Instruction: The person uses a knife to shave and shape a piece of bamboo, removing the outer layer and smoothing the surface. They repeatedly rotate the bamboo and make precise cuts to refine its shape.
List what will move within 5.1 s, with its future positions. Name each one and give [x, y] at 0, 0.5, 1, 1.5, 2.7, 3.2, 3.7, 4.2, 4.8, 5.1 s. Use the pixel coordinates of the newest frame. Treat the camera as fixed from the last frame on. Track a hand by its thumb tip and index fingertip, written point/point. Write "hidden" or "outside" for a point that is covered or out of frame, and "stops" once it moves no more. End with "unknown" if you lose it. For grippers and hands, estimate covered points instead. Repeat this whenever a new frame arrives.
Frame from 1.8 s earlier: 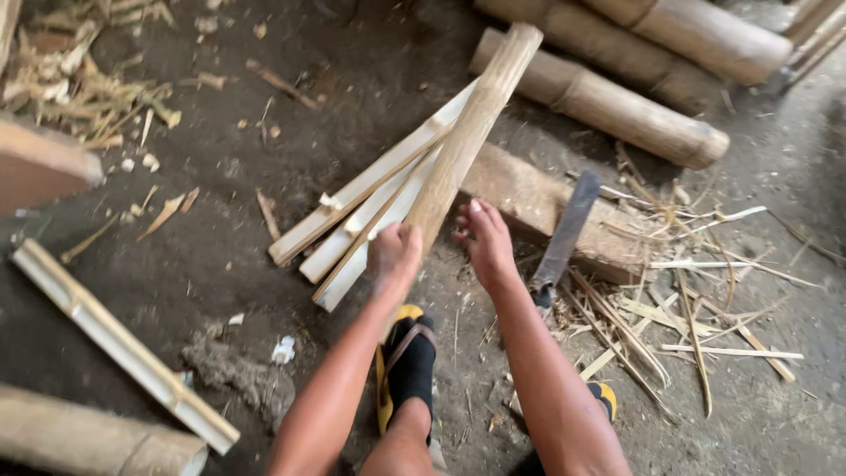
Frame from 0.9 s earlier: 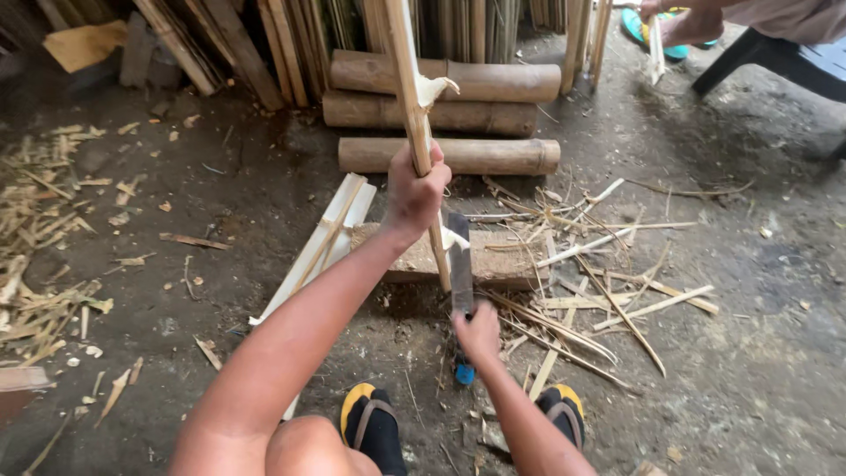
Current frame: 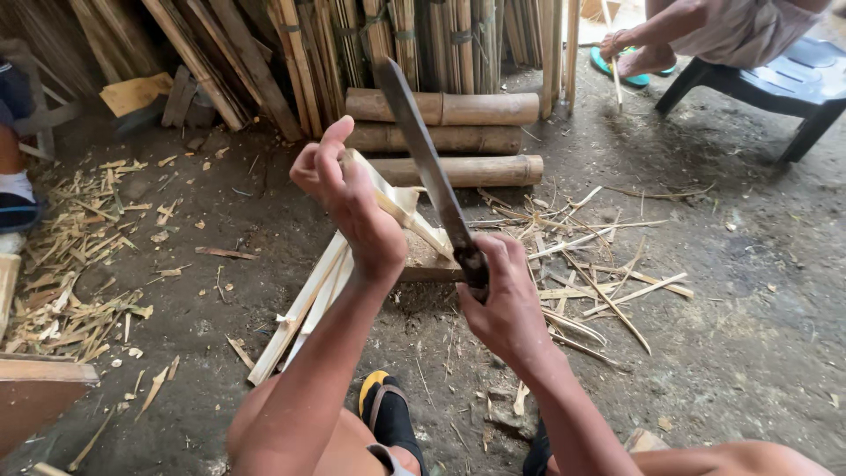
split bamboo slat: [394, 204] [439, 221] [423, 213] [437, 241] [431, 238] [423, 195] [397, 171] [391, 211] [390, 222] [384, 217]
long knife with blue-tipped handle: [439, 192] [470, 167] [431, 209] [472, 201] [439, 262] [455, 270] [453, 263] [414, 233] [408, 229] [382, 239]
left hand: [352, 169]/[347, 131] [413, 210]/[407, 205] [405, 192]/[393, 199] [422, 216]/[423, 223] [445, 228]/[423, 198] [431, 162]/[427, 151] [408, 152]/[399, 149] [369, 207]/[350, 199] [374, 221]/[352, 213] [364, 215]/[344, 205]
right hand: [465, 287]/[475, 247] [487, 282]/[504, 247] [464, 304]/[478, 284] [487, 307]/[502, 286] [467, 333]/[471, 317] [457, 297]/[468, 284] [458, 305]/[465, 291] [436, 305]/[449, 288] [434, 304]/[444, 291] [422, 300]/[430, 289]

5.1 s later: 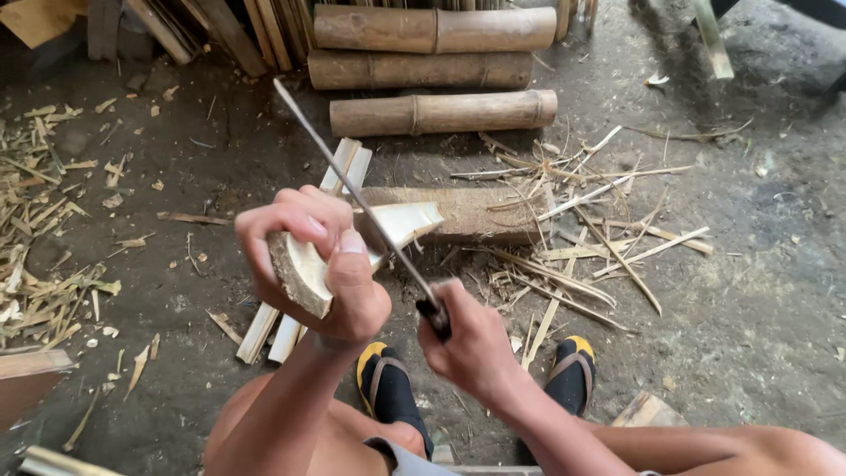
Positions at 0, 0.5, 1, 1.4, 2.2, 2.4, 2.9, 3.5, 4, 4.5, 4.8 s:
split bamboo slat: [370, 238] [351, 216] [348, 217] [376, 247] [379, 259] [357, 248] [348, 232] [354, 214] [334, 184] [351, 255] [360, 245]
long knife with blue-tipped handle: [375, 222] [411, 212] [454, 236] [454, 238] [367, 222] [405, 217] [419, 207] [397, 202] [470, 240] [431, 210] [436, 195]
left hand: [342, 237]/[312, 226] [307, 212]/[274, 202] [305, 196]/[279, 187] [353, 257]/[332, 240] [353, 278]/[326, 262] [317, 264]/[284, 247] [301, 243]/[276, 230] [311, 226]/[288, 213] [232, 161]/[294, 140] [317, 272]/[376, 249] [316, 267]/[375, 244]
right hand: [424, 299]/[433, 287] [436, 275]/[444, 265] [457, 271]/[468, 254] [468, 296]/[473, 281] [424, 299]/[435, 287] [430, 285]/[443, 269] [435, 275]/[445, 257] [437, 270]/[445, 260] [470, 279]/[480, 268] [450, 304]/[462, 296] [454, 294]/[465, 283]

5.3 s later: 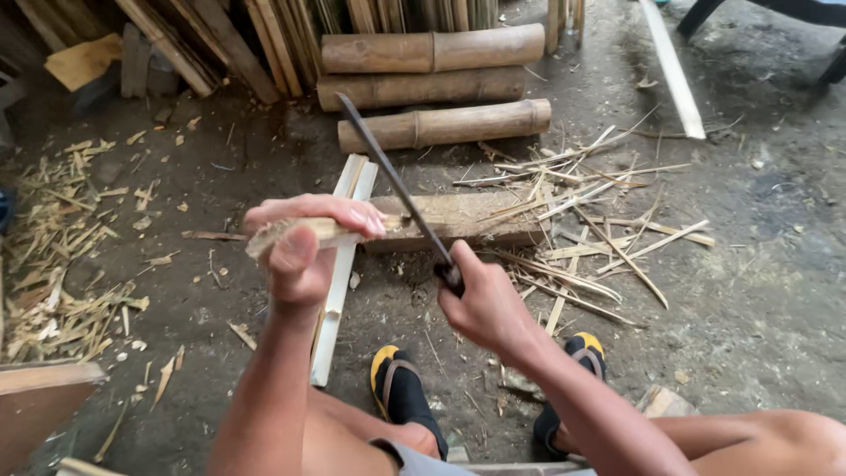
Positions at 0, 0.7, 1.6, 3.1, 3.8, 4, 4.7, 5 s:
split bamboo slat: [338, 230] [327, 210] [354, 220] [325, 215] [308, 218] [311, 207] [332, 222] [331, 222]
long knife with blue-tipped handle: [408, 204] [460, 229] [475, 260] [425, 231] [409, 234] [457, 235] [419, 233] [431, 227]
left hand: [308, 234]/[360, 224] [287, 206]/[341, 205] [371, 196]/[373, 201] [299, 199]/[310, 202] [264, 193]/[277, 198] [245, 181]/[262, 189] [301, 203]/[316, 207] [286, 208]/[298, 209]
right hand: [447, 291]/[457, 280] [463, 273]/[472, 256] [481, 298]/[490, 282] [448, 283]/[446, 264] [450, 290]/[448, 268] [465, 280]/[473, 269] [450, 305]/[450, 286] [447, 291]/[451, 278]

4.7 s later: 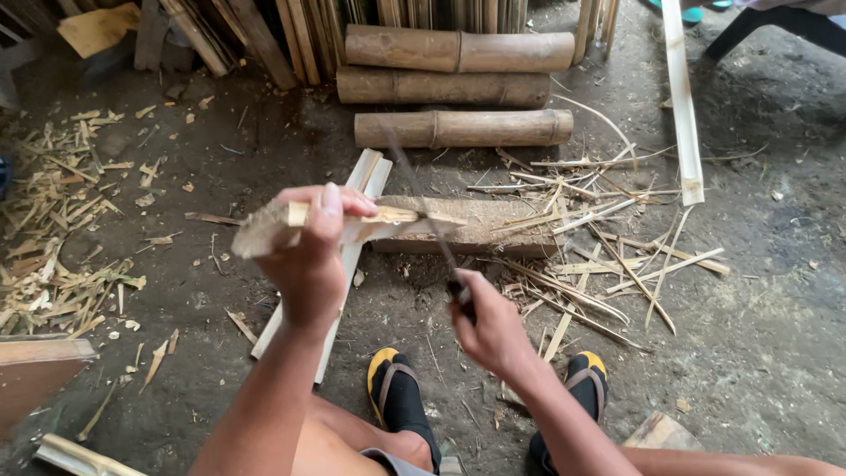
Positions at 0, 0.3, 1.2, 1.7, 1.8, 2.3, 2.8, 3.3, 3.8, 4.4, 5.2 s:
split bamboo slat: [354, 222] [354, 222] [340, 194] [347, 200] [346, 188] [404, 245] [390, 235] [384, 210] [363, 186] [378, 194] [363, 199]
long knife with blue-tipped handle: [436, 231] [450, 228] [460, 231] [477, 254] [474, 247] [429, 206] [451, 212] [444, 211] [442, 202] [448, 218] [439, 215]
left hand: [324, 199]/[339, 205] [308, 204]/[320, 206] [295, 149]/[299, 154] [289, 145]/[305, 152] [298, 145]/[287, 128] [446, 263]/[384, 237] [429, 240]/[374, 224] [408, 204]/[359, 192] [368, 165]/[329, 155] [395, 176]/[371, 177] [358, 167]/[341, 179]
right hand: [463, 309]/[464, 289] [461, 295]/[467, 282] [474, 290]/[479, 275] [479, 291]/[490, 280] [482, 299]/[491, 286] [463, 320]/[468, 306] [461, 303]/[471, 295] [463, 297]/[468, 287] [466, 278]/[472, 276] [478, 309]/[484, 303] [458, 291]/[466, 278]

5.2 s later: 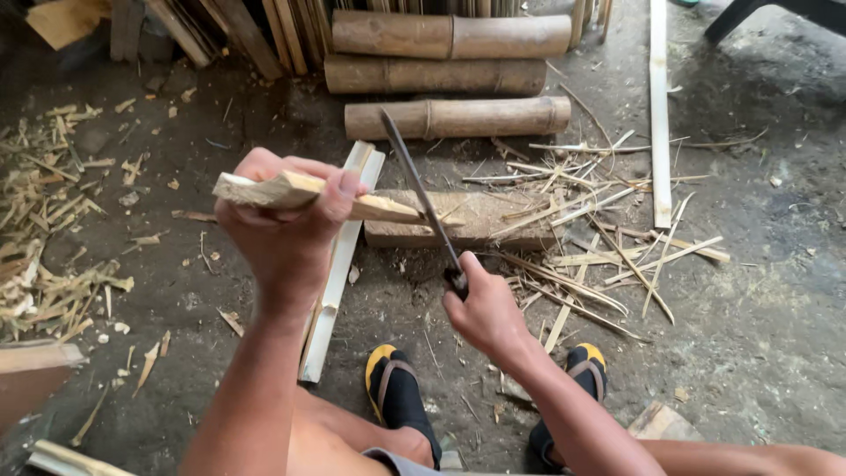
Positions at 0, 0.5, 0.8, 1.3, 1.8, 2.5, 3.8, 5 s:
split bamboo slat: [346, 201] [330, 184] [319, 189] [318, 188] [313, 188] [323, 177] [375, 140] [333, 191]
long knife with blue-tipped handle: [428, 212] [427, 206] [461, 231] [462, 229] [441, 222] [413, 191] [515, 267] [443, 217]
left hand: [340, 168]/[323, 180] [330, 157]/[317, 168] [285, 139]/[274, 153] [299, 136]/[288, 146] [298, 153]/[266, 168] [311, 133]/[299, 142] [421, 144]/[424, 145] [232, 132]/[244, 141]
right hand: [450, 288]/[457, 275] [459, 293]/[464, 287] [465, 271]/[476, 258] [472, 271]/[483, 259] [463, 285]/[470, 271] [442, 282]/[450, 271] [503, 309]/[513, 298] [455, 270]/[466, 257]

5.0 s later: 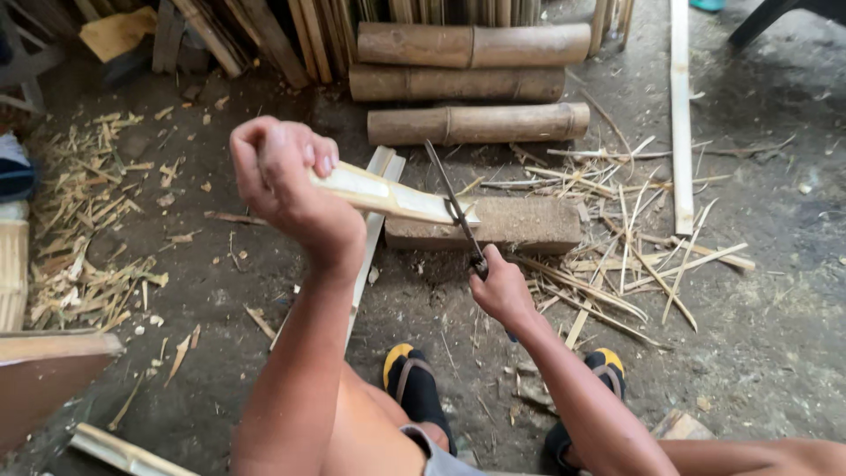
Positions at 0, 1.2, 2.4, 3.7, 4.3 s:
split bamboo slat: [360, 189] [348, 194] [364, 218] [372, 187] [438, 288]
long knife with blue-tipped handle: [461, 219] [423, 229] [410, 228] [491, 251] [505, 267]
left hand: [271, 134]/[281, 142] [256, 142]/[271, 151] [297, 190]/[300, 189] [287, 130]/[317, 121] [427, 288]/[453, 283]
right hand: [472, 272]/[483, 259] [463, 288]/[467, 279] [444, 295]/[450, 290] [494, 287]/[506, 281] [521, 340]/[530, 335]

